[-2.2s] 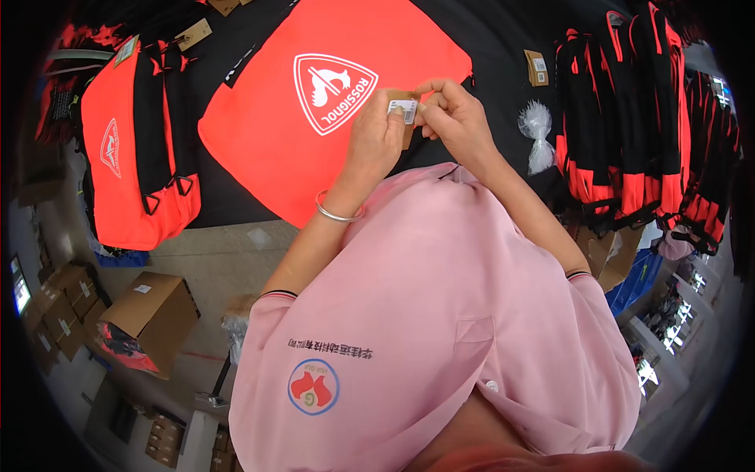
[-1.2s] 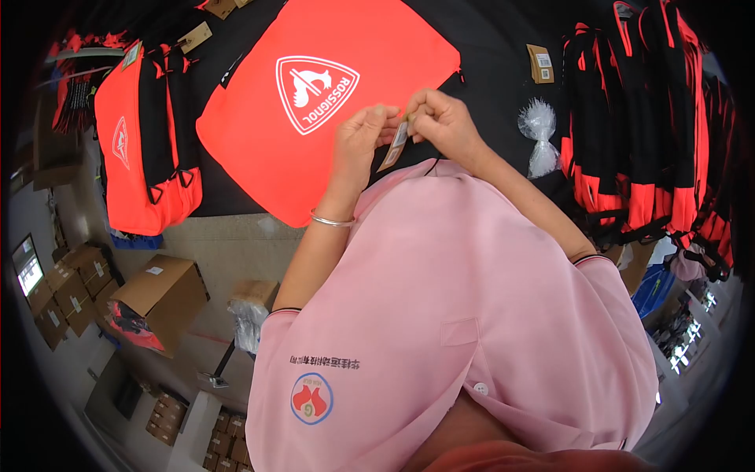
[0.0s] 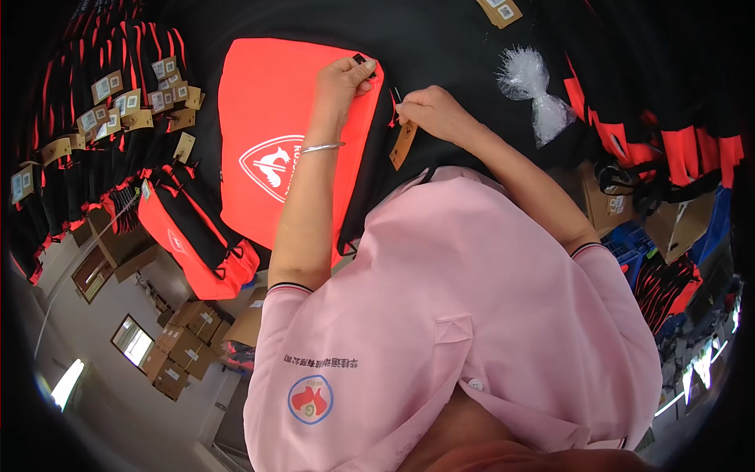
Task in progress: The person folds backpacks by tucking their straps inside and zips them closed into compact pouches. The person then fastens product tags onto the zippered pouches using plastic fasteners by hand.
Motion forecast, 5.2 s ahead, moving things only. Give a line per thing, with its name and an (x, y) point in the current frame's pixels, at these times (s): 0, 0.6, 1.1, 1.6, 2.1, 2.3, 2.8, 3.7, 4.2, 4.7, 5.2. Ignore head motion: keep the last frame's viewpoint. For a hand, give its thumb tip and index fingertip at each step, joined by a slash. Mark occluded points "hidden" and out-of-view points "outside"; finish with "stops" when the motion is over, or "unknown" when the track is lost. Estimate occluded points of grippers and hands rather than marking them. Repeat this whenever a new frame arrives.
brown cardboard product tag: (403, 143) (387, 135) (387, 127) (383, 123) hidden hidden hidden (385, 88) (387, 90) (385, 93) (386, 97)
left hand: (374, 61)/(371, 74) (371, 65)/(371, 74) (378, 79)/(373, 83) (383, 77)/(380, 76) (384, 86)/(382, 84) (397, 91)/(396, 88) (400, 85)/(395, 85) (380, 77)/(375, 55) (384, 76)/(371, 51) (378, 77)/(368, 58) (375, 81)/(375, 61)
right hand: (402, 110)/(406, 120) (384, 100)/(389, 112) (385, 94)/(388, 105) (388, 90)/(384, 100) (398, 64)/(398, 66) (392, 61)/(387, 62) (402, 60)/(394, 56) (396, 68)/(391, 67) (395, 68)/(392, 69) (388, 71)/(384, 76) (384, 77)/(382, 82)

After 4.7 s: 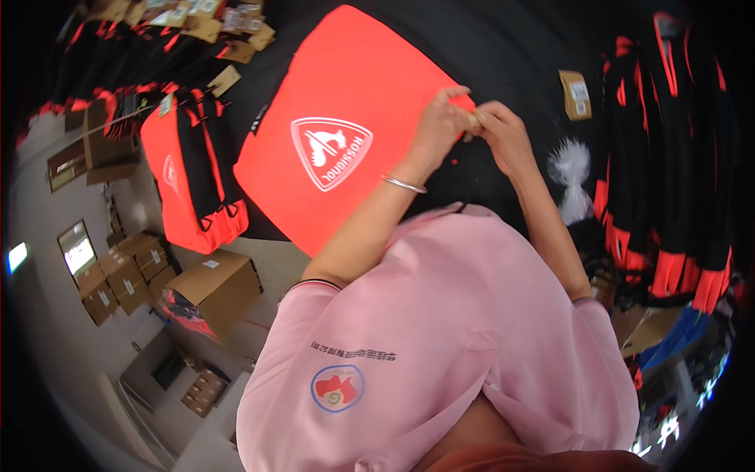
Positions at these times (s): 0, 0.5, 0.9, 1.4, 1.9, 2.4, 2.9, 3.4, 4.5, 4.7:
brown cardboard product tag: (470, 132) (470, 134) (470, 134) (469, 137) (469, 139) (466, 143) (465, 148) (469, 145) hidden hidden
left hand: (473, 116)/(467, 93) (466, 117)/(470, 99) (468, 119)/(472, 97) (470, 120)/(471, 95) (466, 119)/(466, 98) (471, 122)/(475, 102) (464, 123)/(470, 102) (474, 131)/(477, 117) (285, 199)/(247, 204) (290, 205)/(281, 214)
right hand: (482, 115)/(476, 117) (476, 118)/(472, 122) (474, 115)/(469, 119) (475, 116)/(471, 119) (475, 118)/(471, 120) (480, 125)/(477, 128) (475, 124)/(474, 128) (480, 129)/(476, 136) (479, 115)/(478, 104) (456, 136)/(457, 125)

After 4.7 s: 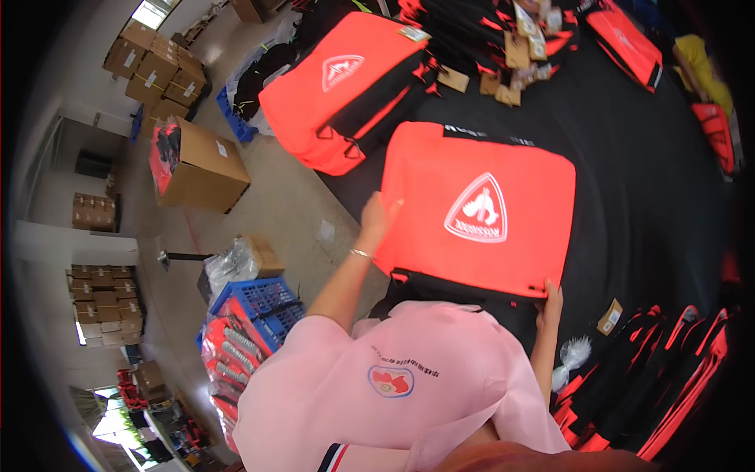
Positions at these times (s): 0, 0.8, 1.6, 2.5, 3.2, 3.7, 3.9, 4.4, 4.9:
red Rossignol logo pouch: (475, 212) (335, 73) (323, 77) (346, 65) (337, 70) stops
red and black HERO backpack: (690, 383) (690, 383) (690, 383) (690, 383) (678, 418) (652, 341) (530, 242) (497, 205) (492, 209)
left hand: (401, 204)/(384, 200) (295, 115)/(286, 117) (300, 140)/(307, 139) (358, 115)/(360, 100) (474, 297)/(484, 284) (449, 247)/(459, 240) (459, 402)/(496, 242) (610, 114)/outside unknown
right hand: (549, 282)/(548, 276) (408, 85)/(421, 74) (426, 217)/(432, 211) (538, 328)/(543, 320) unknown

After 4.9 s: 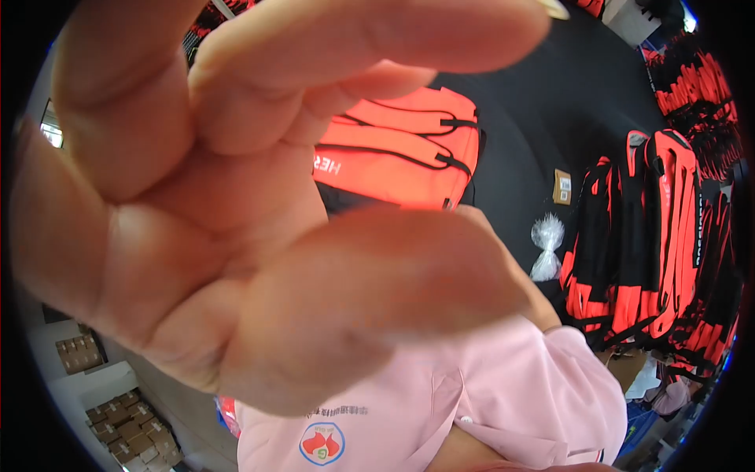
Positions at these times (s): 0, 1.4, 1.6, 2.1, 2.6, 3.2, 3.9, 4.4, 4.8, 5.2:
red and black HERO backpack: (395, 151) (392, 176) (399, 178) (414, 133) (381, 169) (338, 251) (379, 230) (383, 225) (393, 229) (392, 245)
left hand: (446, 251)/outside (366, 208)/(362, 193) (374, 202)/(372, 187) (345, 149)/(330, 119) (336, 194)/(332, 168) (376, 218)/(375, 196) (373, 198)/(378, 194) (374, 199)/(378, 193) (376, 212)/(379, 208) (380, 214)/(376, 211)
right hand: (451, 212)/(447, 211) (498, 206)/(516, 176) (450, 210)/(442, 186) (470, 149)/(478, 147) (404, 212)/(405, 196) (394, 218)/(386, 207) (413, 234)/(423, 220) (405, 232)/(403, 230) (404, 232)/(402, 230) (421, 242)/(415, 234)

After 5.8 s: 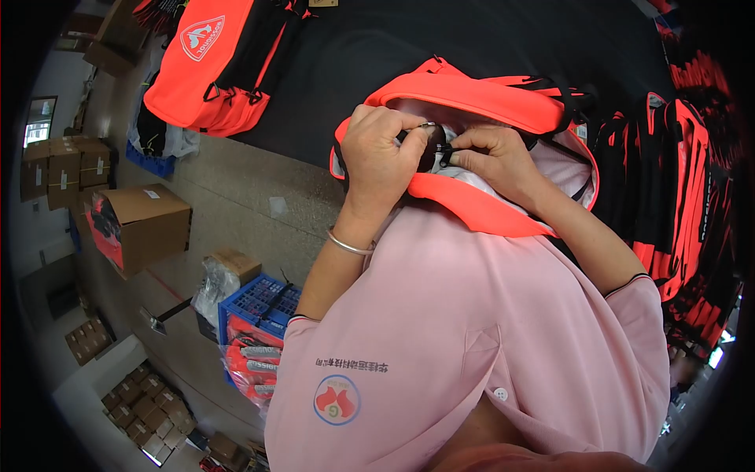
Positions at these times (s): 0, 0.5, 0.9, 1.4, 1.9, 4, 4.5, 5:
red and black HERO backpack: (468, 147) (466, 151) (470, 150) (475, 149) (476, 144) (510, 87) (464, 81) (529, 84)
left hand: (422, 130)/(419, 126) (425, 144)/(428, 138) (423, 154)/(436, 144) (438, 160)/(443, 154) (439, 161)/(444, 155) (497, 241)/(493, 239) (353, 128)/(339, 74) (451, 40)/(432, 31)
right hand: (458, 156)/(451, 149) (450, 165)/(443, 164) (451, 171)/(448, 178) (461, 170)/(456, 173) (463, 164)/(458, 168) (550, 135)/(535, 124) (402, 89)/(384, 89) (600, 152)/(580, 141)

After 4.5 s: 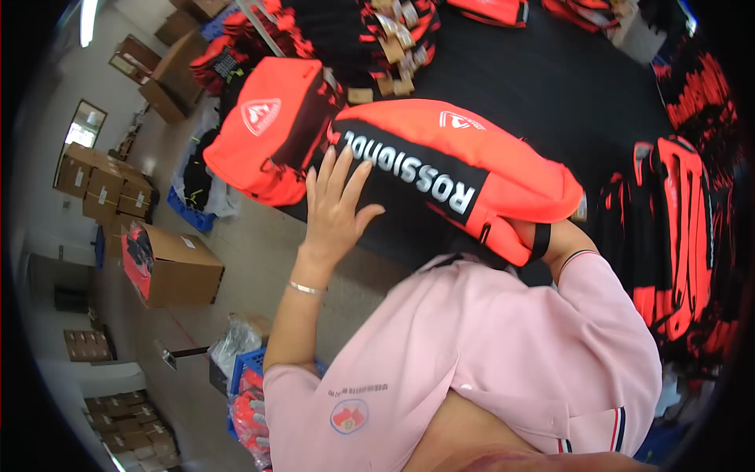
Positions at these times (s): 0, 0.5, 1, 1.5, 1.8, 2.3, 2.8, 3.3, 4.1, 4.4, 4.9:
red and black HERO backpack: (454, 171) (505, 167) (538, 198) (560, 151) (479, 121) (420, 181) (372, 202) (365, 141) (443, 166) (449, 169) (470, 177)
left hand: (379, 206)/(371, 167) (447, 141)/(434, 135) (511, 176)/(520, 155) (524, 115)/(512, 102) (429, 138)/(401, 135) (380, 186)/(361, 167) (358, 151)/(339, 114) (245, 42)/(242, 26) (476, 253)/(491, 221) (515, 270)/(544, 263) (558, 195)/(552, 164)
right hand: (411, 179)/(401, 179) (572, 209)/(556, 205) (540, 195)/(553, 173) (557, 85)/(559, 91) (506, 8)/(521, 17) (407, 119)/(431, 123) (410, 87)/(428, 89) (503, 131)/(495, 125) (499, 208)/(489, 211) (510, 188)/(488, 201) (561, 175)/(532, 163)

